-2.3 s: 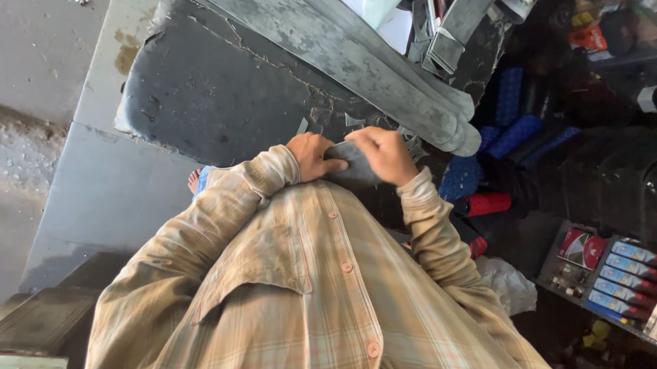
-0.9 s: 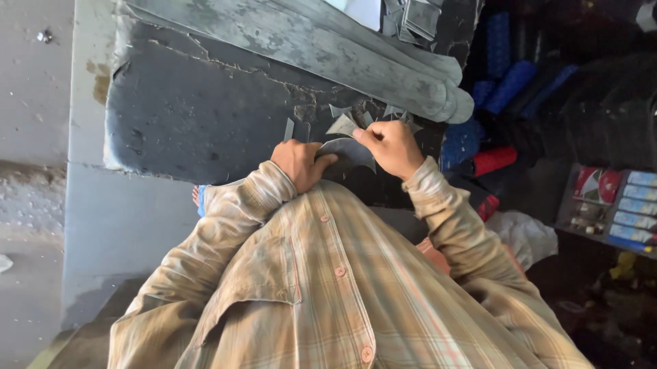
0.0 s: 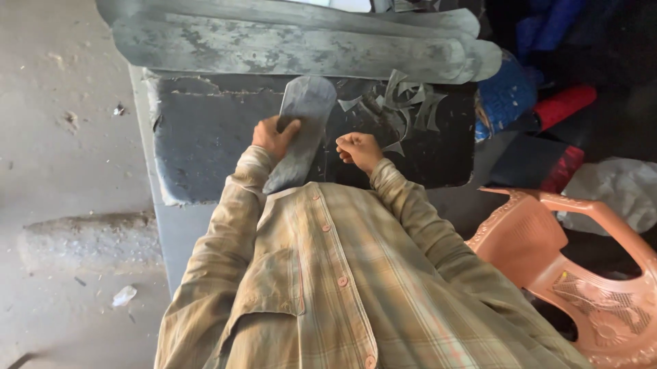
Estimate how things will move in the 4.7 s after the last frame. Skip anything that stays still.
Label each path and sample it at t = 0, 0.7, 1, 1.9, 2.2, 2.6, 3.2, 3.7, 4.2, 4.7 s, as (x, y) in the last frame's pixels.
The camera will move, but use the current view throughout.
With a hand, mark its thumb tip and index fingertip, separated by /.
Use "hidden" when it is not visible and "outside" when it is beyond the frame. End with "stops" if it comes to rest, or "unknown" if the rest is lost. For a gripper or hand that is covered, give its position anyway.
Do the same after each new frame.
long grey flexible strip: (303, 131) (414, 150) (361, 149) (152, 145) (140, 167) (173, 156) (159, 155) (168, 150) (166, 145) (175, 137)
cutter blade with yellow grip: (299, 139) (299, 139) (299, 139) (314, 124) (319, 120) (275, 124) (274, 122) hidden hidden hidden
left hand: (296, 121)/(289, 125) (275, 194)/(277, 221) (287, 161)/(310, 178) (271, 117)/(237, 123) (238, 146)/(207, 139) (258, 133)/(193, 125) (262, 127)/(197, 123) (265, 126)/(198, 120) (266, 124)/(199, 117) (268, 118)/(199, 111)

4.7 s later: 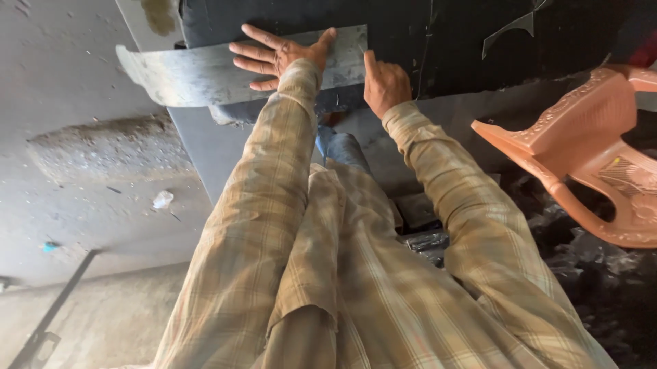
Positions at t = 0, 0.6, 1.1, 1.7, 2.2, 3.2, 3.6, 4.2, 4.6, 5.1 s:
long grey flexible strip: (216, 75) (226, 82) (205, 80) (306, 50) (296, 57) (367, 158) (378, 176) (401, 187) (422, 176) (425, 175)
cutter blade with yellow grip: hidden hidden hidden (297, 86) (344, 32) stops
left hand: (334, 34)/(239, 30) (334, 34)/(237, 32) (320, 18)/(226, 32) (301, 30)/(224, 49) (307, 48)/(236, 11) (406, 121)/(397, 108) (425, 124)/(396, 112) (444, 141)/(438, 106) (438, 150)/(439, 120) (435, 152)/(437, 129)
right hand: (368, 70)/(366, 51) (349, 104)/(361, 84) (327, 97)/(344, 85) (313, 92)/(319, 87) (353, 62)/(349, 57) (418, 122)/(460, 107) (447, 121)/(493, 80) (483, 151)/(530, 119) (466, 143)/(501, 109) (459, 152)/(486, 124)

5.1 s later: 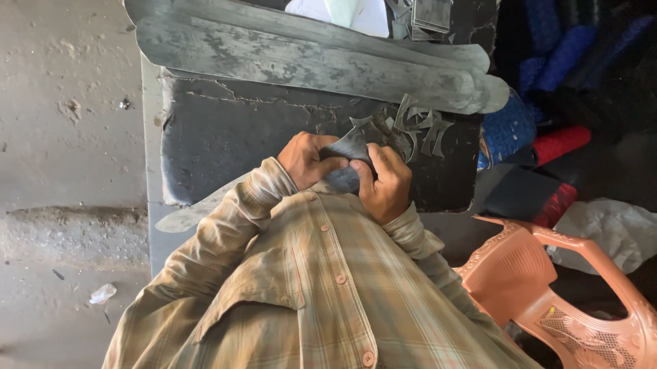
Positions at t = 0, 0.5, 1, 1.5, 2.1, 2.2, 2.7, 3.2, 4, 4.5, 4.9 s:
long grey flexible strip: (339, 178) (342, 171) (344, 174) (349, 182) (247, 192) (239, 191) (247, 195) (243, 197) (244, 189) (236, 179) (303, 165)
curved grey offcut: hidden hidden hidden hidden hidden hidden (358, 146) (364, 154) (367, 147) (387, 135) (383, 158)
left hand: (344, 163)/(347, 154) (350, 155)/(349, 148) (349, 157)/(349, 146) (353, 179)/(347, 170) (363, 180)/(352, 173) (363, 175)/(351, 173) (355, 169)/(339, 177) (347, 180)/(348, 175) (354, 169)/(341, 170) (349, 187)/(354, 181) (327, 113)/(308, 117)
right hand: (355, 160)/(367, 145) (362, 159)/(390, 134) (356, 162)/(371, 165) (361, 170)/(365, 137) (363, 148)/(376, 154) (366, 138)/(383, 150) (369, 144)/(382, 166) (369, 154)/(376, 166) (375, 153)/(376, 165) (388, 140)/(384, 153) (396, 141)/(396, 145)

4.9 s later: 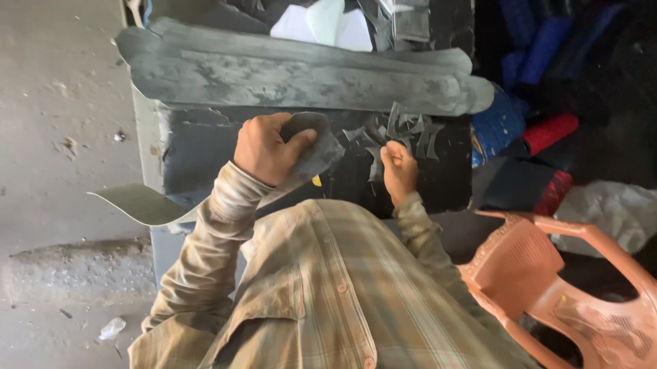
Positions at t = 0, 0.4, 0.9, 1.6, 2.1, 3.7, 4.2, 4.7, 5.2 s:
long grey flexible strip: (293, 182) (302, 167) (300, 151) (303, 165) (330, 148) (238, 173) (236, 167) (234, 161) (231, 151)
cutter blade with yellow grip: (315, 178) (315, 178) (315, 178) (341, 164) (373, 152) (306, 142) hidden hidden hidden
curved grey offcut: (375, 164) hidden hidden (409, 151) stops
left hand: (311, 130)/(293, 136) (331, 121)/(318, 116) (311, 179)/(271, 116) (307, 197)/(281, 141) (341, 182)/(299, 123) (305, 182)/(307, 148) unknown
right hand: (385, 147)/(385, 150) (360, 151)/(353, 155) (342, 148)/(338, 154) (335, 164)/(342, 161) (368, 147)/(370, 147) (329, 154)/(322, 142) (332, 151)/(323, 140) (337, 166)/(331, 147) (336, 174)/(337, 154)

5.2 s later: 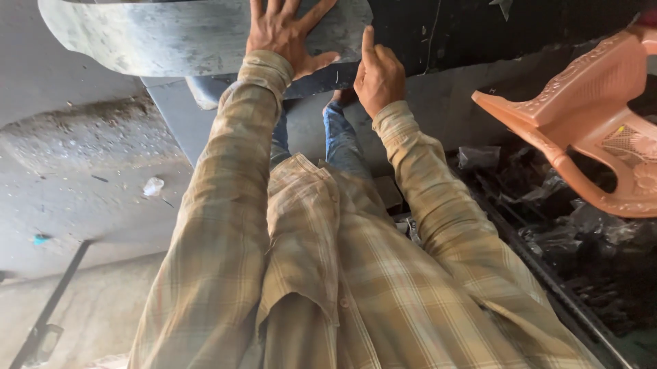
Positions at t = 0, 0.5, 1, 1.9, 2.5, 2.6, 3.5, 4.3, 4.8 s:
long grey flexible strip: (195, 39) (210, 36) (221, 45) (370, 97) (477, 245) (485, 249) (510, 233) (557, 190) (562, 178)
left hand: (336, 57)/outside (342, 59)/outside (348, 65)/outside (398, 96)/(358, 72) (517, 220)/(517, 200) (521, 225)/(527, 208) (543, 204)/(551, 186) (564, 167)/(542, 155) (571, 159)/(563, 140)
right hand: (366, 57)/(370, 23) (356, 85)/(369, 55) (351, 92)/(365, 69) (410, 111)/(432, 90) (543, 210)/(629, 221) (549, 215)/(628, 216) (592, 200)/(651, 203) (621, 157)/outside (612, 138)/(642, 135)

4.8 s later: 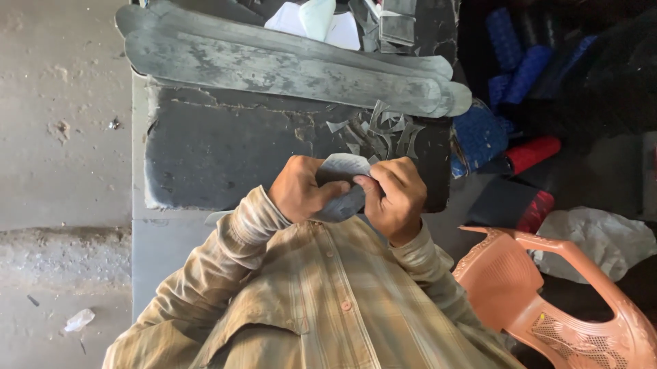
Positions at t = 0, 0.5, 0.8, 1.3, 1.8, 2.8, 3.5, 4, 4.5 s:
long grey flexible strip: (344, 203) (347, 198) (347, 202) (344, 214) (345, 225) (265, 203) (239, 224) (245, 219) (371, 188)
small grey sliver: hidden hidden hidden hidden hidden hidden (365, 187) (363, 162) (377, 135)
left hand: (344, 187)/(344, 181) (344, 186)/(343, 181) (346, 192)/(350, 182) (350, 203)/(351, 193) (353, 209)/(345, 203) (359, 213)/(355, 210) (368, 200)/(353, 199) (362, 201)/(352, 196) (358, 203)/(348, 196)
right hand: (360, 174)/(370, 170) (361, 170)/(367, 152) (364, 176)/(367, 170) (354, 182)/(353, 172) (348, 185)/(344, 165) (352, 193)/(367, 197) (366, 168)/(378, 171) (369, 152)/(386, 159) (384, 131)/(400, 147)

